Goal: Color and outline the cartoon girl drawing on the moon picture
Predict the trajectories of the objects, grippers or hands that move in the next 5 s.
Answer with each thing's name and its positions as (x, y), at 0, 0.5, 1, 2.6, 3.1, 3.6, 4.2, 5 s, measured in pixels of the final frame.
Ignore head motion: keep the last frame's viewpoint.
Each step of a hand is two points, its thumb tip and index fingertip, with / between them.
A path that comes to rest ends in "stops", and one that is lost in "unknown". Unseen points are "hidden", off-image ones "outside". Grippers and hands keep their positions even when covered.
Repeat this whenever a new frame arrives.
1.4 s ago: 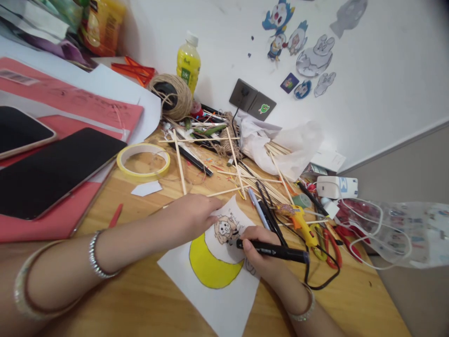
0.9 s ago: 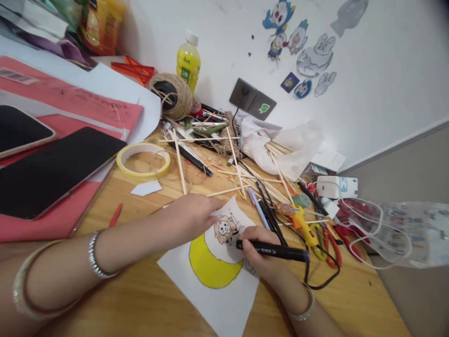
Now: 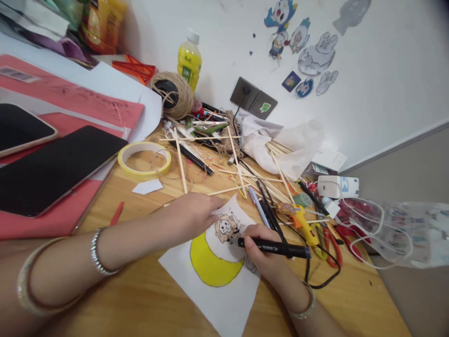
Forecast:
paper with girl and moon drawing: (217, 260) (217, 260) (217, 260) (211, 256) (211, 256) (214, 280) (215, 270) (216, 283)
black marker: (274, 247) (273, 246) (274, 245) (305, 228) (298, 230) (289, 229) (291, 231) (285, 236)
left hand: (217, 217)/(223, 211) (218, 216)/(221, 212) (217, 218)/(222, 212) (206, 206)/(209, 214) (210, 204)/(209, 213) (222, 222)/(224, 228) (219, 217)/(216, 225) (222, 227)/(223, 228)
right hand: (244, 236)/(242, 246) (245, 235)/(243, 245) (245, 235)/(244, 245) (290, 211)/(285, 214) (276, 213)/(272, 207) (273, 218)/(264, 215) (268, 218)/(262, 214) (257, 224)/(256, 219)

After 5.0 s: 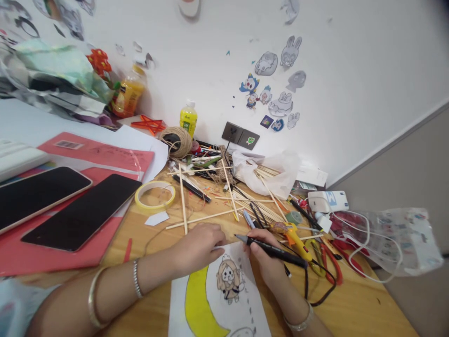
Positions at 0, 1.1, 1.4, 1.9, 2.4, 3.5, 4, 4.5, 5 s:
black marker: (274, 251) (263, 250) (265, 251) (269, 253) (264, 257) stops
right hand: (249, 243)/(249, 239) (243, 246)/(245, 258) (243, 247)/(246, 261) (241, 252)/(245, 262) (236, 254)/(243, 268) stops

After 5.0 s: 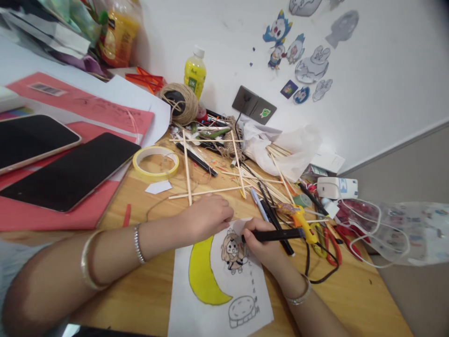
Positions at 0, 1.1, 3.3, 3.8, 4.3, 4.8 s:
black marker: (273, 235) (295, 224) (260, 233) (250, 232) (240, 232) (219, 177)
left hand: (228, 223)/(224, 225) (225, 215)/(224, 222) (235, 237)/(230, 225) unknown
right hand: (244, 230)/(250, 244) (274, 209)/(271, 220) (257, 233)/(237, 226) unknown

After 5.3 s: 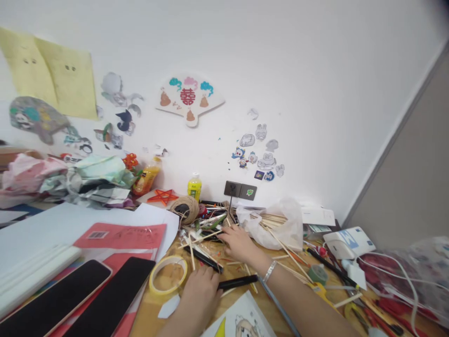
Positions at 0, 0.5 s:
black marker: (235, 283) (235, 266)
right hand: (226, 245)/(219, 238) (234, 222)/(232, 225)

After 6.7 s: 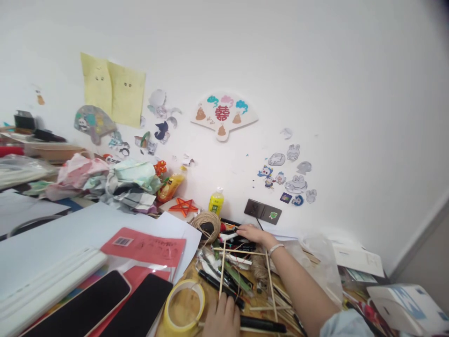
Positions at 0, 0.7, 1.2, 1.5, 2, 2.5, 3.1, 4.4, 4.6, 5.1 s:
white marker with pink ends: (230, 236) (248, 217) (280, 308) (271, 335) outside outside outside outside outside outside
left hand: (233, 314)/(235, 306) (233, 311)/(236, 305) (248, 312)/(247, 289) (251, 324)/(257, 301) outside/(268, 335) outside outside/(261, 308) outside outside outside
right hand: (235, 235)/(237, 234) (238, 221)/(242, 226) (262, 317)/(273, 325) outside outside outside outside outside outside outside

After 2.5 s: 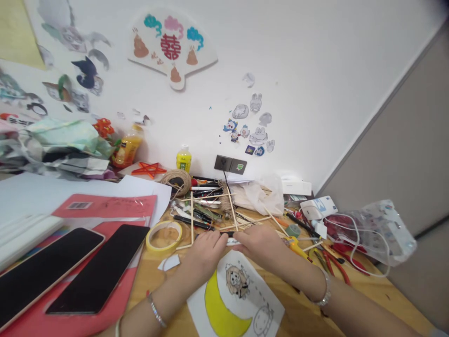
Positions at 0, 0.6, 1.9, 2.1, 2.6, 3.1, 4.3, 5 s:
white marker with pink ends: (233, 242) (249, 245) (272, 264) stops
left hand: (222, 243)/(226, 243) (230, 251)/(223, 226) (221, 268)/(222, 272) (224, 270)/(223, 273) stops
right hand: (232, 248)/(241, 245) (250, 249)/(246, 241) (247, 267)/(255, 282) (244, 268)/(255, 282) (244, 269)/(253, 284) (244, 269)/(253, 285) (245, 270)/(253, 284) (247, 263)/(253, 278)

